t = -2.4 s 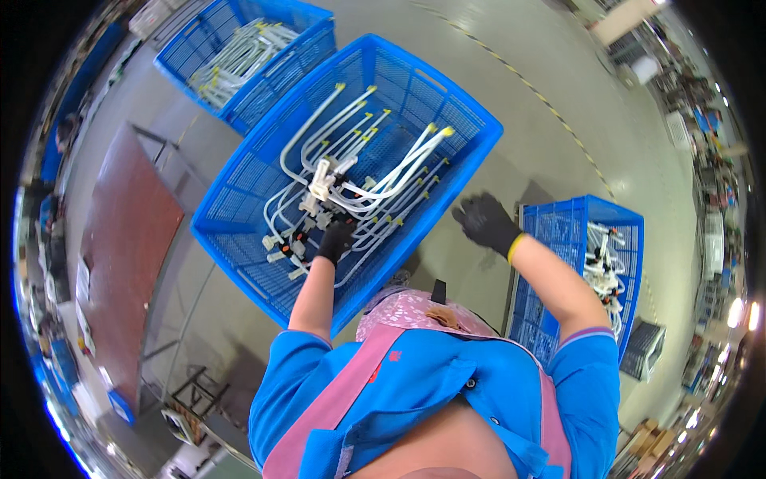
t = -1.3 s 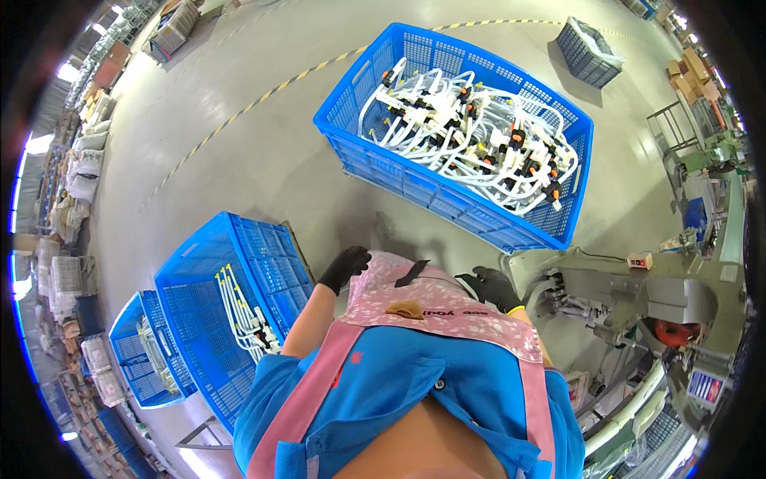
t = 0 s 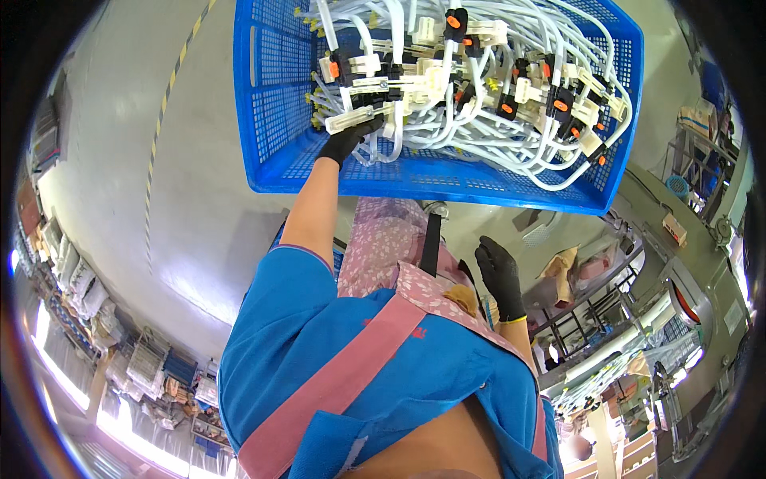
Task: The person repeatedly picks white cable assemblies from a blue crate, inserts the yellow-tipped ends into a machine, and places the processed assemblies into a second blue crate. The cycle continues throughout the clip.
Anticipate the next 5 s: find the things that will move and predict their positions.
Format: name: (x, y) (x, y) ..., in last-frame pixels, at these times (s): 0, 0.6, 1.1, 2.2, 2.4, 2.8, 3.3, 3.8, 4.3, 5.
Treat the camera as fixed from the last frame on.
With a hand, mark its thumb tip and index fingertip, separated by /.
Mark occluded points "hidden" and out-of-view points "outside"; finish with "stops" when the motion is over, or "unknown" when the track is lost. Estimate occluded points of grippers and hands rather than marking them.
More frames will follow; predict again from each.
bunch of white yellow-tipped tube assemblies: (381, 90) (395, 90) (151, 112) (579, 427) (578, 397) (576, 346) (592, 318) (589, 313) (601, 344) (606, 348)
left hand: (378, 125)/(379, 118) (394, 139)/(400, 123) (154, 313)/(154, 293) (574, 450)/(598, 436) (590, 414)/(612, 391) (564, 352)/(571, 336) (572, 310)/(578, 301) (561, 335)/(570, 319) (559, 363)/(563, 348) (559, 362)/(560, 350)
right hand: (479, 253)/(483, 241) (415, 123)/(409, 133) (304, 209)/(331, 189) (513, 425)/(530, 412) (530, 400)/(542, 392) (562, 349)/(576, 341) (585, 323)/(585, 318) (635, 338)/(639, 333) (640, 327)/(649, 320) (647, 335)/(653, 330)

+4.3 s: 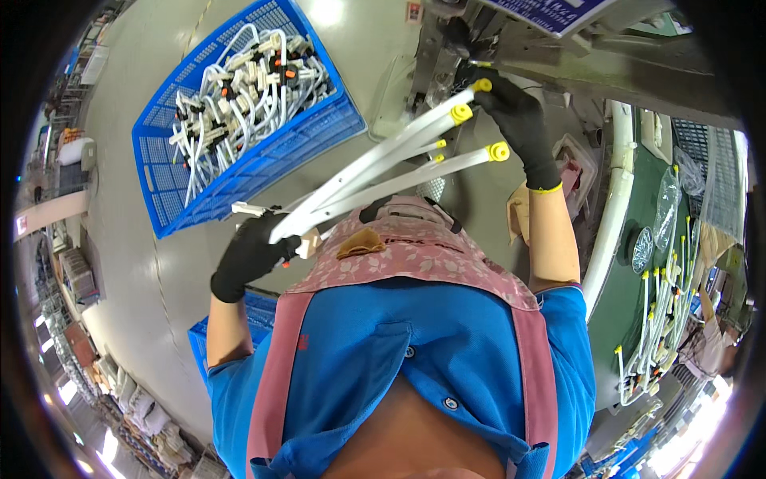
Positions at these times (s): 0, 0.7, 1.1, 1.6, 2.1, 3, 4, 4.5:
bunch of white yellow-tipped tube assemblies: (371, 177) (347, 167) (333, 180) (340, 173) (340, 188) (349, 180) (353, 160) (339, 171)
left hand: (297, 241)/(297, 221) (278, 234)/(278, 223) (283, 229)/(283, 201) (295, 215)/(295, 190) (292, 244)/(291, 221) (287, 252)/(289, 231) (281, 221)/(287, 199) (257, 234)/(262, 211)
right hand: (477, 103)/(480, 81) (460, 83)/(464, 68) (499, 94)/(494, 79) (517, 85)/(506, 65) (484, 91)/(483, 80) (466, 102)/(471, 87) (471, 89)/(474, 79) (454, 80)/(447, 83)

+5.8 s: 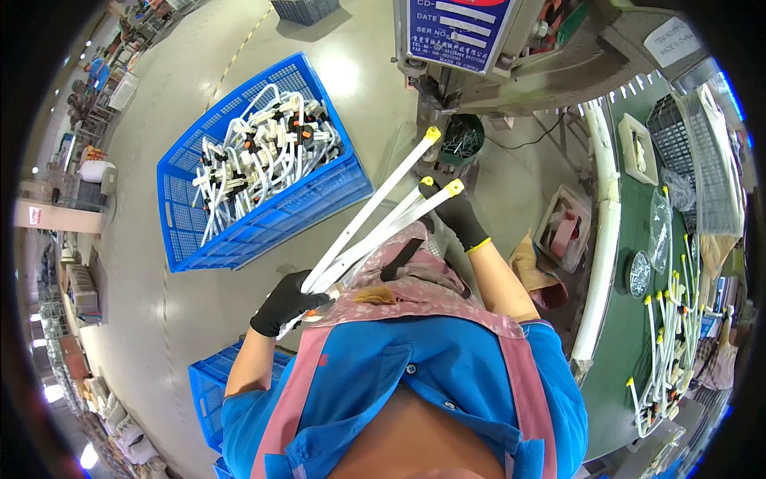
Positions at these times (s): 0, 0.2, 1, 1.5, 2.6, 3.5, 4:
bunch of white yellow-tipped tube assemblies: (365, 239) (365, 240) (368, 243) (354, 226) (349, 231) (358, 228) (369, 220)
left hand: (328, 303)/(326, 273) (332, 303)/(329, 276) (337, 297)/(336, 293) (322, 269)/(323, 263) (326, 268)/(330, 262) (333, 284)/(334, 274) (334, 279)/(333, 267)
right hand: (422, 189)/(418, 177) (423, 185)/(420, 172) (443, 178)/(443, 160) (431, 131)/(433, 123) (426, 136)/(431, 129) (419, 169)/(421, 161) (433, 146)/(432, 131)

